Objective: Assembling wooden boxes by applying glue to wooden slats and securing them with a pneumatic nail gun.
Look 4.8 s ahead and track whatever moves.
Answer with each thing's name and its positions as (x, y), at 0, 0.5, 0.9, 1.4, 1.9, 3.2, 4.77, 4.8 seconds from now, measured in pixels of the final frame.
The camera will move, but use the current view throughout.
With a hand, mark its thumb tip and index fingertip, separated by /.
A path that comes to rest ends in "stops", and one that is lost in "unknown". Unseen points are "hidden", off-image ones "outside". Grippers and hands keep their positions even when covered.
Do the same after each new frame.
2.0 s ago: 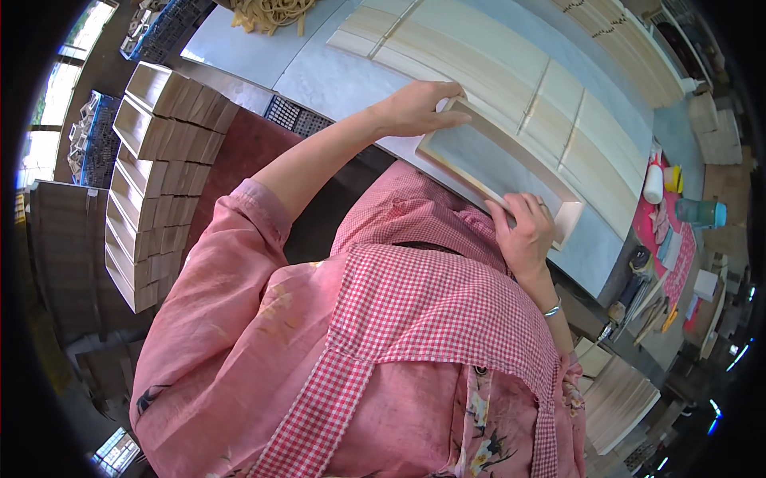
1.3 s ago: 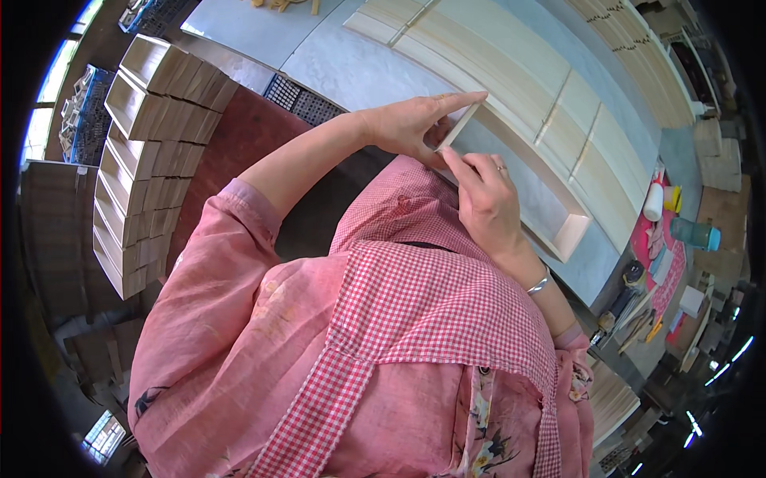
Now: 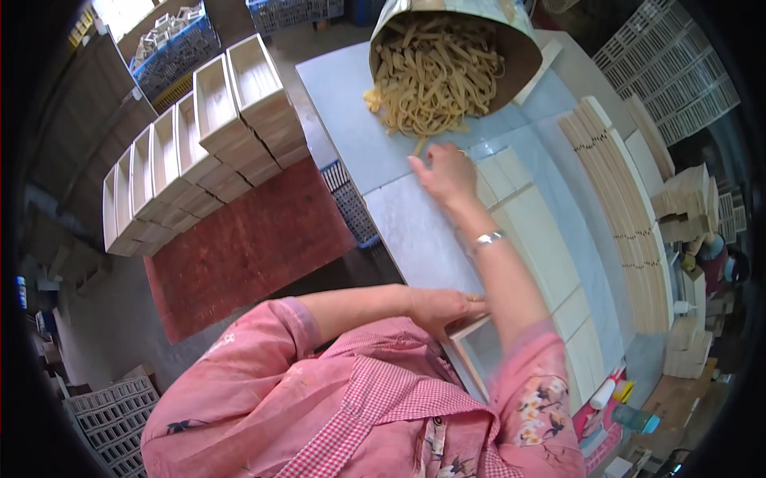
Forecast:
rectangular wooden box frame: (481, 353) (475, 352) (498, 357) (491, 363) (494, 362) (492, 354) (482, 355) (482, 354)
tan rubber band: (420, 146) (435, 185) (571, 317) (509, 305) (494, 323) hidden hidden hidden
left hand: (449, 343)/(485, 320) (442, 340)/(485, 319) (437, 330)/(493, 289) (437, 332)/(493, 284) (440, 329)/(488, 295) (438, 319)/(487, 282) (428, 294)/(448, 272) (427, 294)/(449, 270)
right hand: (421, 166)/(432, 161) (458, 193)/(464, 191) (578, 310)/(583, 307) (489, 319)/(484, 313) (486, 347)/(492, 340) (503, 410)/(527, 395) (499, 419)/(508, 406) (499, 418)/(509, 405)

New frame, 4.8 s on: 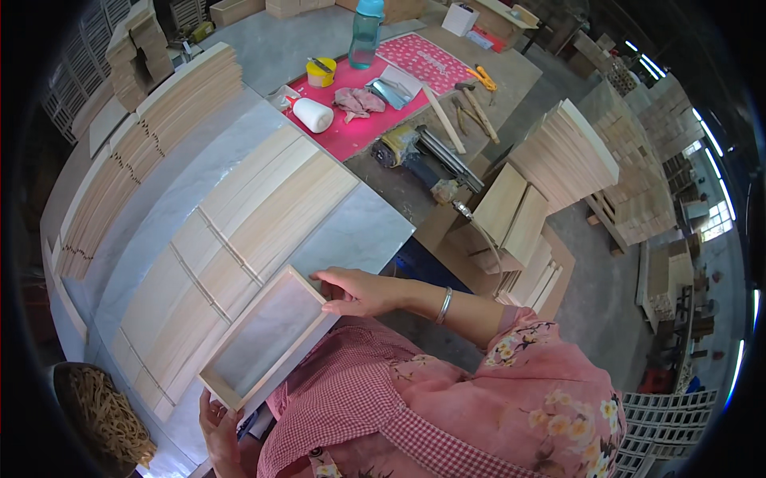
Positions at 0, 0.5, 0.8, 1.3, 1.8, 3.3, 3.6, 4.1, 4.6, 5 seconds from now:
rectangular wooden box frame: (268, 339) (268, 333) (275, 327) (279, 327) (279, 327) (246, 324) (244, 313) stops
row of grooved wooden slats: (221, 257) (221, 257) (221, 257) (221, 257) (195, 233) (188, 232) stops
white glue bottle with red nozzle: (311, 114) (311, 114) (311, 114) (311, 114) (311, 114) (311, 114) (311, 114) (314, 96) (235, 282) (239, 299)
pink rag: (358, 102) (358, 102) (358, 102) (358, 102) (358, 102) (358, 102) (358, 102) (358, 102) (358, 102) (340, 115)
left hand: (233, 413)/(211, 389) (234, 407)/(229, 399) (247, 398)/(217, 380) (200, 399)/(201, 386) (156, 352)/(163, 343) (222, 395)/(213, 387) (225, 401)/(218, 392) (225, 409)/(214, 399) (219, 275)/(235, 251) (256, 297)/(250, 283)
right hand: (329, 308)/(317, 288) (352, 287)/(325, 273) (353, 285)/(337, 265) (344, 236)/(332, 217) (298, 195)/(289, 182) (298, 279)/(289, 267) (298, 177)/(292, 149) (303, 107)/(318, 95) (273, 139)/(270, 117) (334, 113)/(332, 99)

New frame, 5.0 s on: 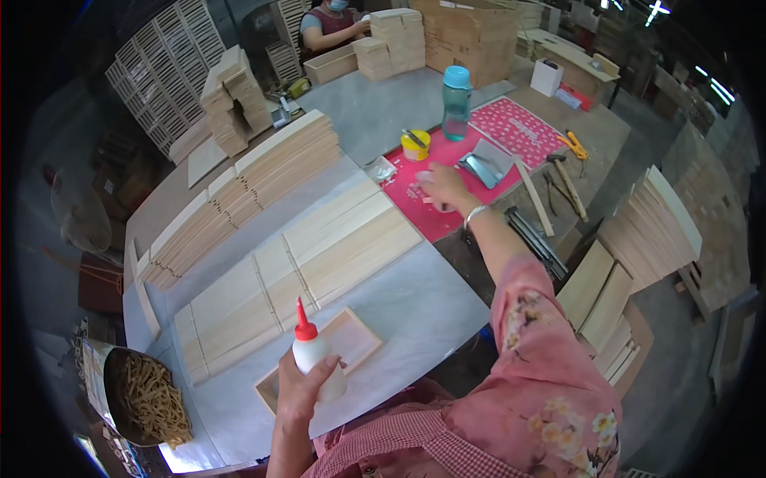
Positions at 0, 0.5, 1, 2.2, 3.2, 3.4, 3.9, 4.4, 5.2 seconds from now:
white glue bottle with red nozzle: (315, 356) (339, 313) (290, 339) (295, 400) (271, 373) (276, 369) (321, 342) (376, 306) (419, 336)
pink rag: (433, 191) (388, 231) (443, 181) stops
left hand: (330, 360)/(328, 345) (350, 318)/(333, 300) (277, 335)/(281, 306) (384, 391)/(372, 377) (377, 393)/(370, 381) (376, 392)/(367, 380) (377, 394)/(367, 383) stops
right hand: (427, 189)/(426, 174) (387, 232)/(390, 225) (345, 255)/(350, 223) (316, 398)/(289, 367) (289, 371)/(270, 345) (293, 367)/(276, 341) (341, 338)/(329, 307) (393, 302)/(390, 269) (439, 329)/(438, 294)

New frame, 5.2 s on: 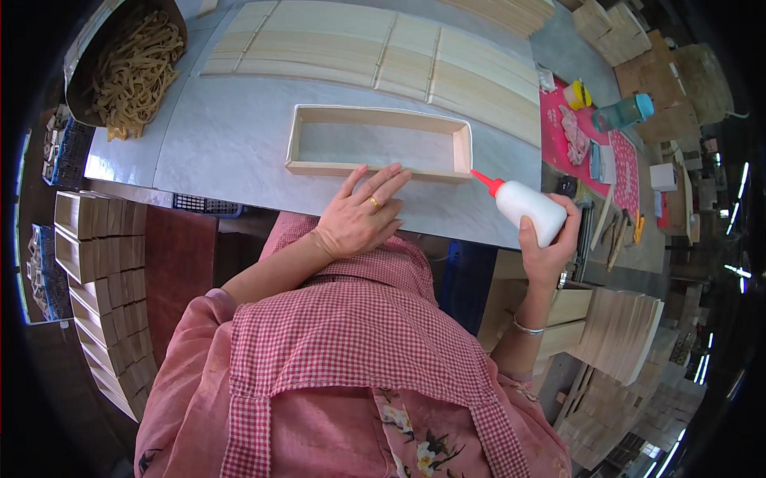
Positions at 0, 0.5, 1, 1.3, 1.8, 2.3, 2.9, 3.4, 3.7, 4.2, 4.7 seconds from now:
white glue bottle with red nozzle: (527, 209) (387, 186) (399, 188) (450, 200) (510, 220) (528, 207) (551, 107) stops
thin rectangular wooden panel: hidden hidden hidden hidden hidden hidden hidden (564, 338) (528, 368) (621, 241) (377, 131)
left hand: (397, 223)/(397, 207) (394, 223)/(398, 208) (396, 229)/(396, 208) (399, 225)/(398, 204) (394, 226)/(397, 203) (394, 224)/(395, 199) (369, 230)/(380, 205) (366, 218)/(376, 196) (372, 216)/(378, 192) (375, 231)/(379, 215) (285, 184)/(276, 170)
right hand: (525, 221)/(554, 198) (388, 202)/(417, 161) (397, 205)/(424, 165) (445, 215)/(476, 183) (506, 231)/(538, 209) (526, 214)/(555, 204) (548, 110)/(560, 115) (584, 312)/(578, 324) (542, 335)/(534, 354) (580, 275)/(605, 274) (449, 177)/(429, 100)

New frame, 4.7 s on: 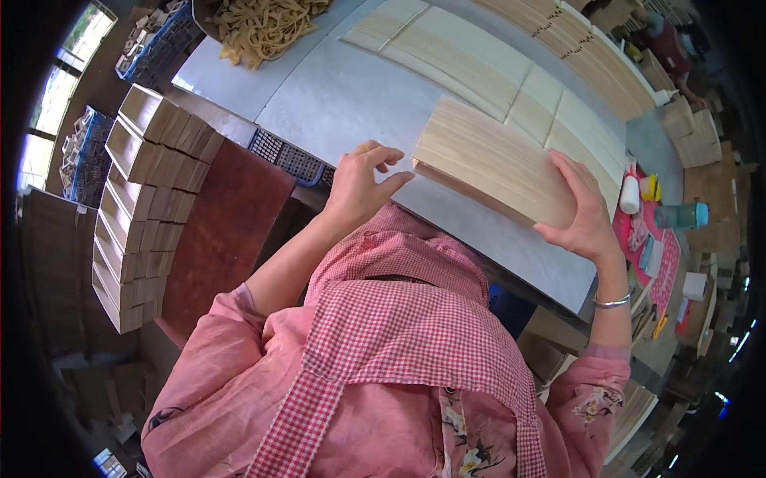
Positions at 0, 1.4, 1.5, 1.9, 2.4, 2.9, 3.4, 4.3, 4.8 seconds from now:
thin rectangular wooden panel: (493, 161) (477, 171) (485, 175) (484, 171) (477, 164) (476, 167) (469, 163) stops
left hand: (401, 174)/(396, 159) (406, 171)/(403, 161) (404, 169)/(402, 159) (396, 165)/(395, 157) (389, 159)/(388, 153) (370, 130)/(377, 107) (507, 219)/(523, 190) (522, 221)/(525, 199) (522, 218)/(525, 196)
right hand: (545, 225)/(554, 155) (535, 204)/(546, 163) (555, 215)/(571, 188) (554, 240)/(557, 242) (549, 237)/(554, 235) (633, 231)/(634, 225) (558, 197)/(562, 201) (554, 192)/(561, 190) (551, 201)/(547, 201)

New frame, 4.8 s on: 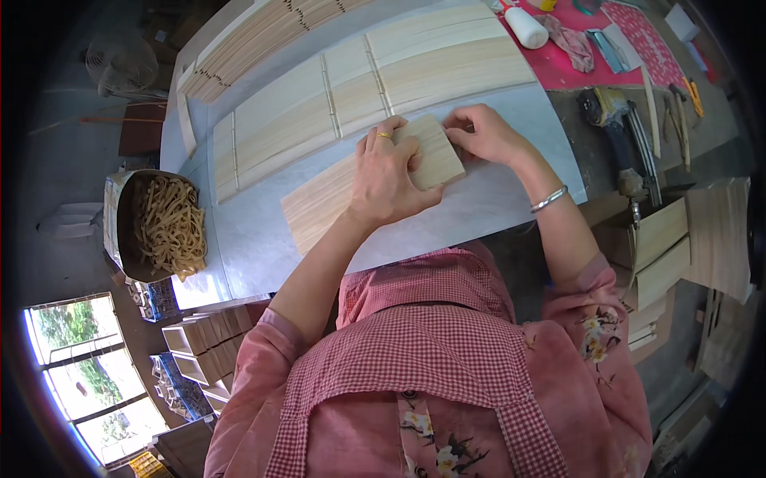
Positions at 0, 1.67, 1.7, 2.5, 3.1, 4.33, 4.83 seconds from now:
thin rectangular wooden panel: (371, 182) (375, 185) (376, 185) (372, 185) (390, 185) (394, 192) (395, 193)
yellow pneumatic nail gun: (616, 131) (616, 131) (616, 131) (616, 126) (542, 169) (507, 132) (498, 111)
left hand: (430, 187)/(410, 171) (447, 180)/(418, 171) (447, 181)/(418, 171) (437, 182)/(412, 174) (456, 172)/(432, 158) (455, 174)/(438, 153) (458, 175)/(437, 149)
right hand: (449, 135)/(449, 137) (477, 177)/(482, 179) (476, 177)/(482, 179) (606, 142)/(620, 129) (541, 203)/(549, 181) (505, 171)/(520, 171) (499, 150)/(515, 150)

